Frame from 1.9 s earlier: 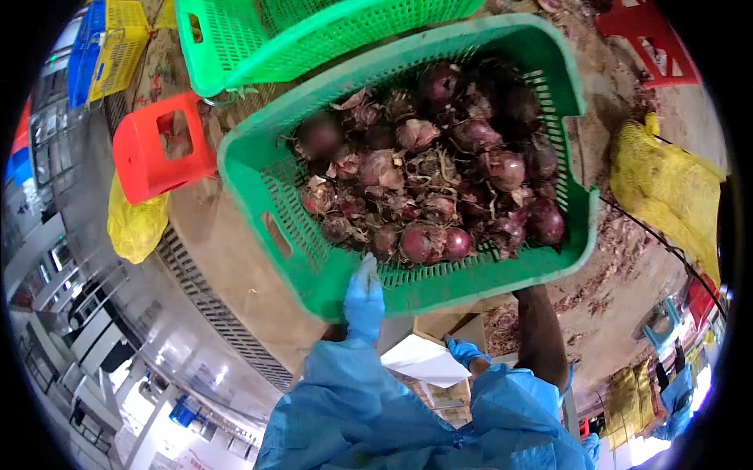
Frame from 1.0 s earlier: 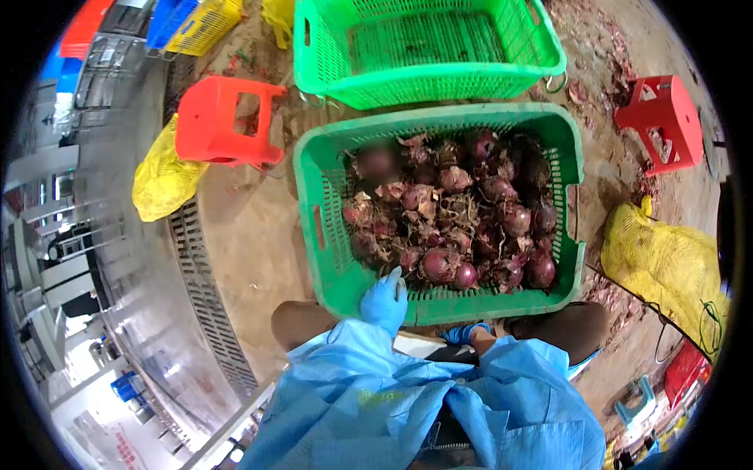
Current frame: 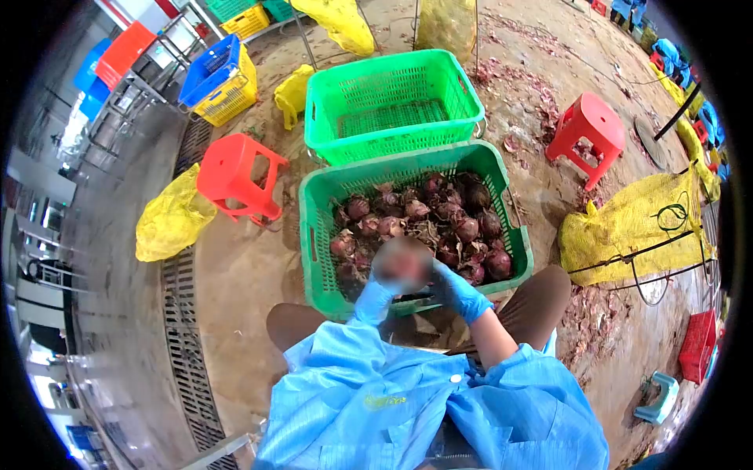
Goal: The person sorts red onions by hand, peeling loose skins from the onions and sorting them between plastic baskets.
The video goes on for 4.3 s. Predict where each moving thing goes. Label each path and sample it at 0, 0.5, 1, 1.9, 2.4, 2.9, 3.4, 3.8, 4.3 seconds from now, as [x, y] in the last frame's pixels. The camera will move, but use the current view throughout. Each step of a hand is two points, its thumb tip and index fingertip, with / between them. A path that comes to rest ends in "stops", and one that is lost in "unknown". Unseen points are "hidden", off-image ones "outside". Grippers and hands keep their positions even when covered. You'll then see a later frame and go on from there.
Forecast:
red onion: [405, 263] [393, 269] [404, 261] [701, 213] hidden hidden hidden hidden hidden
red onion: [498, 264] [498, 264] [498, 264] [498, 264] [493, 263] [487, 251] [459, 241] [469, 231] [449, 246]
left hand: [411, 282]/[395, 248] [387, 281]/[375, 252] [410, 273]/[399, 247] [384, 279]/[360, 261] [392, 281]/[383, 270] [391, 278]/[386, 271] [393, 281]/[387, 272] [393, 274]/[384, 264] [442, 249]/[444, 235]
right hand: [429, 264]/[415, 258] [406, 273]/[403, 248] [414, 268]/[410, 245] unknown

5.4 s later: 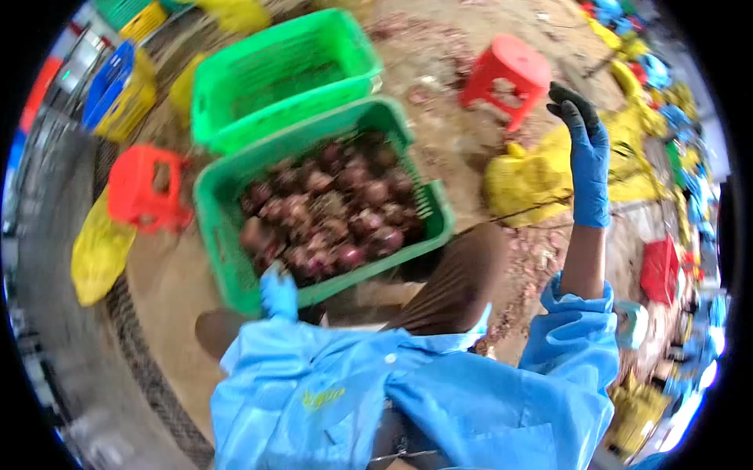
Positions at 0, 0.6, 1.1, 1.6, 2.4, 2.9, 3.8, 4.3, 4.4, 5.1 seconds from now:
dark green plastic basket: [322, 206] [309, 209] [312, 206] [319, 211] [302, 212] [295, 220] stops
small shiny red onion: [348, 256] [352, 238] [357, 215] [682, 148] hidden hidden hidden hidden hidden hidden
red onion: hidden hidden hidden hidden hidden [342, 233] [304, 211] [301, 205] [306, 208] [309, 214]
left hand: [285, 271]/[278, 264] [289, 273]/[284, 266] [291, 270]/[287, 267] [286, 278]/[284, 275] [286, 274]/[283, 269] [300, 251]/[289, 242] [297, 245]/[265, 213] [293, 242]/[245, 210] [295, 249]/[242, 212] [305, 254]/[253, 213]
right hand: [563, 109]/[554, 94] [339, 267]/[346, 249] [375, 199]/[352, 204] [674, 136]/[678, 138] [364, 242]/[389, 211] [344, 220]/[335, 222] [288, 231]/[275, 222] [289, 216]/[273, 194] [298, 227]/[275, 196] [300, 234]/[281, 199]

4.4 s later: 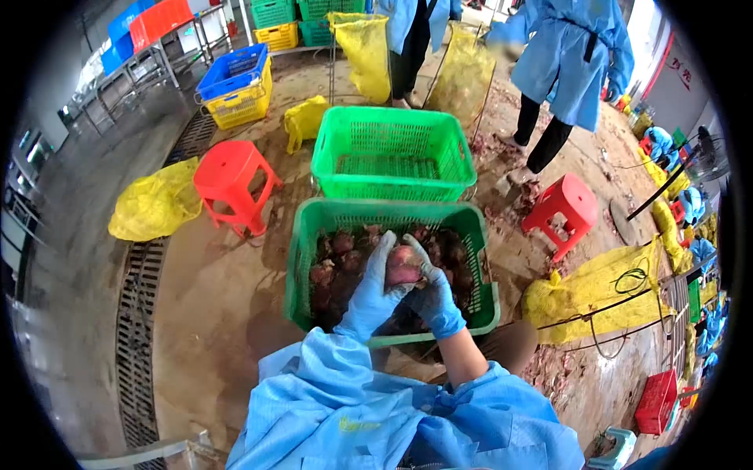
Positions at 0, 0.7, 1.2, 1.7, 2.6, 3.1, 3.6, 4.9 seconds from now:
red onion: [404, 266] [406, 270] [423, 281] [426, 259] [428, 174] [417, 169] stops
red onion: hidden hidden hidden hidden hidden [399, 256] [396, 248] [356, 165]
left hand: [407, 285]/[388, 239] [412, 292]/[396, 244] [374, 307]/[358, 291] [368, 311]/[359, 298] [370, 315]/[365, 314] [370, 320]/[367, 315] [370, 324]/[366, 319] [368, 317]/[365, 312]
right hand: [429, 267]/[408, 241] [426, 272]/[408, 246] [446, 273]/[431, 266] [460, 249]/[434, 234] [458, 190]/[436, 184] [393, 311]/[406, 289] [397, 242]/[398, 236] [459, 258]/[426, 258]

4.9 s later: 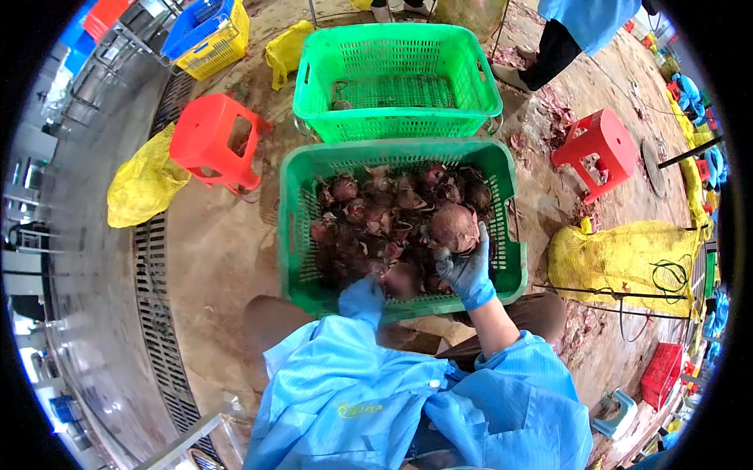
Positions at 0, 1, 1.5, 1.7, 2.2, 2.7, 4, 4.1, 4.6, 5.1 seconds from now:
large red onion: [454, 227] [381, 260] [385, 271] [410, 276] [416, 281] [517, 259] hidden hidden hidden hidden
dark red onion: hidden hidden hidden hidden hidden hidden [444, 205] [452, 187] [382, 89] [382, 89]
left hand: [377, 284]/[373, 277] [345, 255]/[371, 230] [357, 270]/[367, 236] [387, 297]/[385, 246] [424, 302]/[407, 253] [428, 292]/[399, 248] [396, 290]/[392, 280] [398, 290]/[394, 281] stops
right hand: [482, 223]/[442, 218] [443, 260]/[438, 243] [403, 288]/[411, 252] [427, 273]/[411, 248] [443, 283]/[414, 251] [544, 266]/[522, 240] [438, 209]/[447, 192] [450, 185]/[450, 171] [425, 188]/[427, 168] [451, 176]/[424, 181]

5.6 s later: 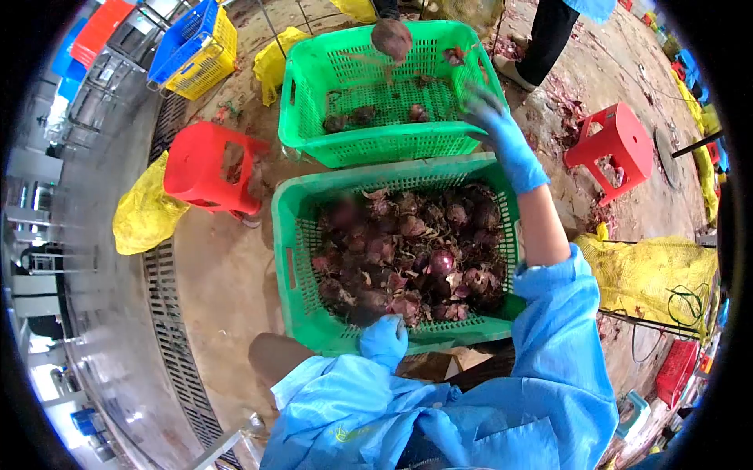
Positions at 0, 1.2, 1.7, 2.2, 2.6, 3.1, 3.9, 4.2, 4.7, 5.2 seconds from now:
dark green plastic basket: [402, 255] [405, 256] [400, 275] [400, 275] [400, 275] [400, 263] [404, 258] [404, 257] [399, 258] [408, 259]
pale red onion: hidden [444, 306] [422, 339] [379, 357] [369, 386] [408, 188] [339, 145] stops
shiny red onion: [440, 262] [440, 262] [440, 262] [440, 262] [440, 262] [440, 262] [432, 267] [432, 270] [486, 202] hidden
left hand: [402, 326]/[398, 318] [403, 316]/[397, 305] [394, 323]/[414, 296] [368, 306]/[387, 295] [359, 347]/[372, 306] [384, 319]/[375, 305] [392, 320]/[385, 315] [390, 320]/[385, 314] [391, 323]/[382, 327] [386, 323]/[376, 327]
right hand: [482, 113]/[471, 100] [422, 289]/[423, 263] [415, 279]/[407, 269] [420, 302]/[404, 282] [398, 328]/[398, 296] [488, 167]/[456, 148] [438, 278]/[437, 238] [459, 266]/[437, 236] [523, 187]/[495, 182] unknown

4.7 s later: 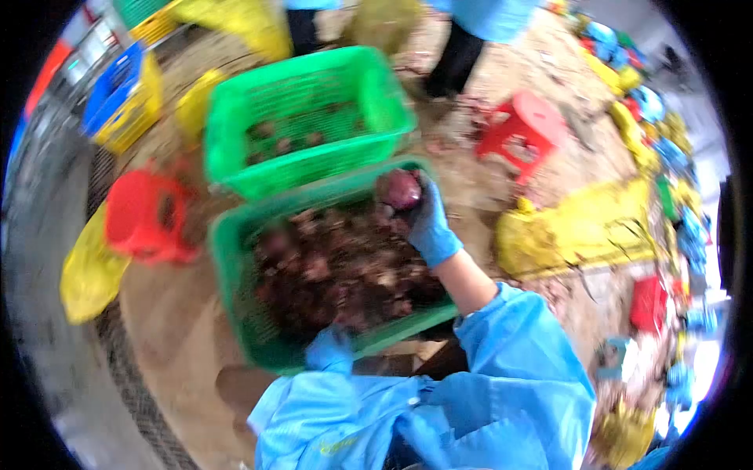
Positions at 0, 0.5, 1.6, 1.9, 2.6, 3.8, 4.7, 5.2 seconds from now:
shiny red onion: [399, 189] [663, 211] hidden hidden hidden hidden hidden hidden
red onion with loose skin: hidden hidden [373, 218] [373, 249] [338, 333] [436, 281] hidden hidden
left hand: [342, 328]/[336, 336] [338, 331]/[330, 338] [340, 335]/[335, 340] [339, 332]/[333, 337] [343, 347]/[318, 305] [331, 316]/[331, 289] [330, 334]/[321, 327] [330, 333]/[325, 326]
right hand: [429, 170]/[404, 173] [683, 210]/[688, 207] [370, 225]/[370, 204] [398, 243]/[366, 238] [365, 342]/[360, 288] [439, 302]/[439, 260] [433, 276]/[426, 260] [398, 276]/[396, 257]

